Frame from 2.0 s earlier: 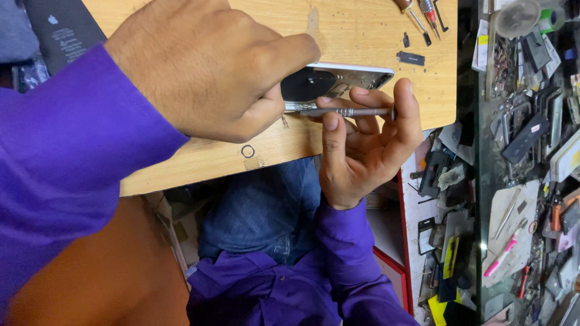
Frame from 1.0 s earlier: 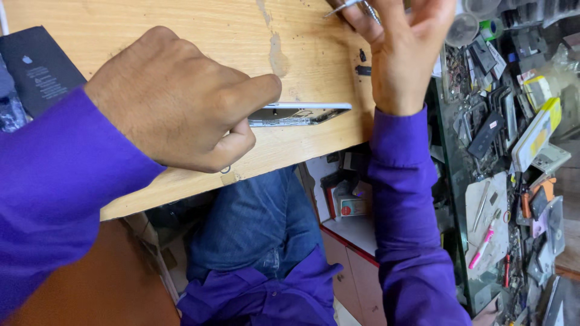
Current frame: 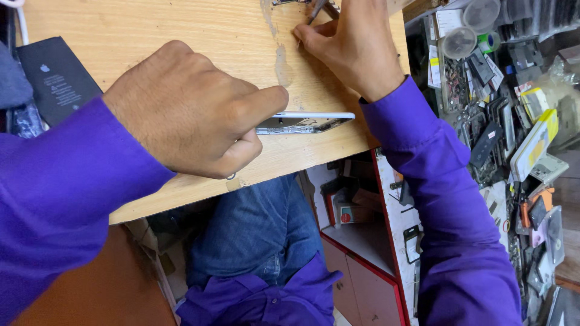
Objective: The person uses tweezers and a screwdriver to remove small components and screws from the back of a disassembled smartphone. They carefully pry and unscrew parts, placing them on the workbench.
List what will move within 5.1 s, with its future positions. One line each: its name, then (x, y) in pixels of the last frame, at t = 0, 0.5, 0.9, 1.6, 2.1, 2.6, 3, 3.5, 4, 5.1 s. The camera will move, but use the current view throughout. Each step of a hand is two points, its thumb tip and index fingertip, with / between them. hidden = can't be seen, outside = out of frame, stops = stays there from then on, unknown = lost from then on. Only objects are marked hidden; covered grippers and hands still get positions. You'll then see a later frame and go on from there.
silver smartphone back housing: (281, 122) (278, 124) (269, 121) (267, 121) (265, 120) (272, 125) (279, 121) stops
silver precision screwdriver: (317, 9) (384, 43) (460, 82) (316, 145) (336, 140) (353, 101) (281, 91) (286, 85) (292, 85) (287, 83)
left hand: (243, 131)/(257, 101) (242, 130)/(254, 103) (233, 128)/(244, 97) (227, 133)/(240, 100) (223, 131)/(238, 98) (229, 128)/(237, 108) (242, 127)/(251, 107) (240, 125)/(261, 102) (242, 124)/(257, 106) (245, 123)/(255, 103)

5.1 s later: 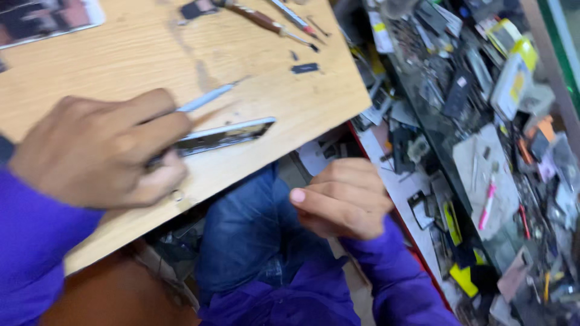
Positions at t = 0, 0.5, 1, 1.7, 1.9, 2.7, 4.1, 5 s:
silver smartphone back housing: (204, 140) (184, 126) (165, 111) (167, 146) (170, 146) (179, 143) (177, 147) (181, 144)
silver precision screwdriver: (204, 99) (180, 83) (156, 68) (163, 104) (167, 102) (175, 99) stops
metal tweezers: (474, 164) (417, 101) (362, 128) (231, 190) (236, 190) (310, 184) (254, 190) (249, 189)
right hand: (296, 187)/(296, 194) (408, 124)/(410, 119) (497, 164)/(494, 162) (215, 183)/(230, 178) (220, 181)/(232, 180) (290, 176)/(317, 177) (238, 179)/(252, 180) (232, 173)/(244, 177)

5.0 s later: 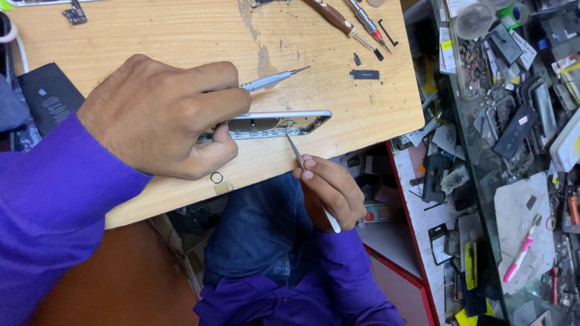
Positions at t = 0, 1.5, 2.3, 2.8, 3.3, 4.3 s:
silver smartphone back housing: (261, 125) (271, 114) (258, 135) (246, 135) (246, 135) (253, 120)
silver precision screwdriver: (265, 81) (271, 58) (220, 2) outside (239, 5) (412, 159)
metal tweezers: (314, 184) (388, 157) hidden hidden hidden hidden
left hand: (218, 127)/(231, 110) (224, 124)/(234, 101) outside/(210, 11) outside (220, 37)/outside (217, 153)/(217, 106)
right hand: (293, 164)/(307, 170) (361, 154)/(363, 137) (266, 110)/(247, 96) (328, 7)/outside unknown

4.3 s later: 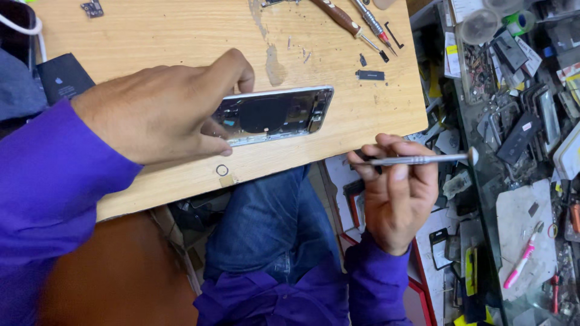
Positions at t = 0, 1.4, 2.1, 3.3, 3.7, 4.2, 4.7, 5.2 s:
silver smartphone back housing: (263, 115) (270, 122) (271, 122) (268, 122) (273, 122) (271, 125) (276, 125) (272, 121)
silver precision screwdriver: (417, 160) (318, 126) (316, 126) hidden (280, 126) (286, 128) (289, 133) (323, 136)
left hand: (226, 146)/(228, 100) (220, 147)/(267, 110) (221, 148)/(266, 110) (225, 154)/(265, 111) (227, 148)/(266, 109) (238, 138)/(255, 116) (243, 139)/(252, 118) (238, 131)/(258, 108)
right hand: (397, 165)/(400, 146) (296, 128)/(363, 120) (295, 131)/(364, 121) (281, 120)/(314, 112) (291, 121)/(316, 111) (301, 124)/(319, 115) (295, 133)/(325, 124) (301, 136)/(375, 128)

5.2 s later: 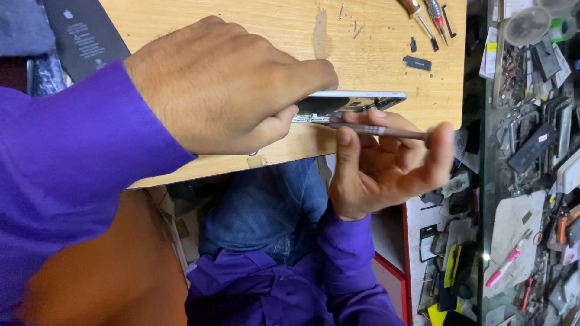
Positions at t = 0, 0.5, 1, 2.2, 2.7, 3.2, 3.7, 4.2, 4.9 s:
silver smartphone back housing: (322, 103) (323, 112) (327, 109) (326, 107) (320, 108) (320, 107) (312, 113) (312, 109) (315, 108)
silver precision screwdriver: (376, 130) (509, 70) (418, 11) (365, 129) (344, 124) (341, 120) (320, 116) (324, 116) (326, 114)
left hand: (279, 108)/(308, 84) (278, 105)/(324, 77) (276, 107)/(312, 81) (281, 105)/(322, 79) (280, 113)/(316, 79) (279, 112)/(318, 76) (276, 116)/(315, 80) (282, 121)/(313, 73) (282, 105)/(317, 63)
right hand: (347, 125)/(445, 134) (499, 71)/outside (387, 22)/outside (334, 133)/(437, 139) (313, 128)/(412, 137) (312, 127)/(406, 124) (331, 100)/(364, 92) (347, 106)/(371, 102) (343, 96)/(360, 96)

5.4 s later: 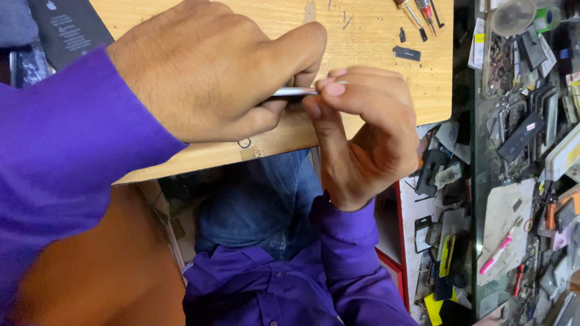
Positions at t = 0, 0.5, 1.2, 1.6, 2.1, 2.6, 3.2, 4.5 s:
silver smartphone back housing: (295, 93) (287, 96) (319, 98) (324, 104) (324, 108) (319, 116) (326, 114) (335, 100)
silver precision screwdriver: hidden hidden (316, 102) (337, 111) (335, 115) (353, 121) (347, 120) hidden
left hand: (271, 105)/(293, 57) (273, 121)/(307, 82) (295, 102)/(290, 91) (297, 105)/(296, 95) (298, 111)/(298, 98) (268, 145)/(255, 116) (10, 93)/outside (303, 99)/(303, 96)
right hand: (313, 90)/(335, 86) (305, 90)/(330, 82) (320, 97)/(343, 90) (352, 104)/(371, 91) (355, 110)/(385, 100) (335, 113)/(377, 112) (327, 114)/(371, 117) (342, 109)/(370, 97)

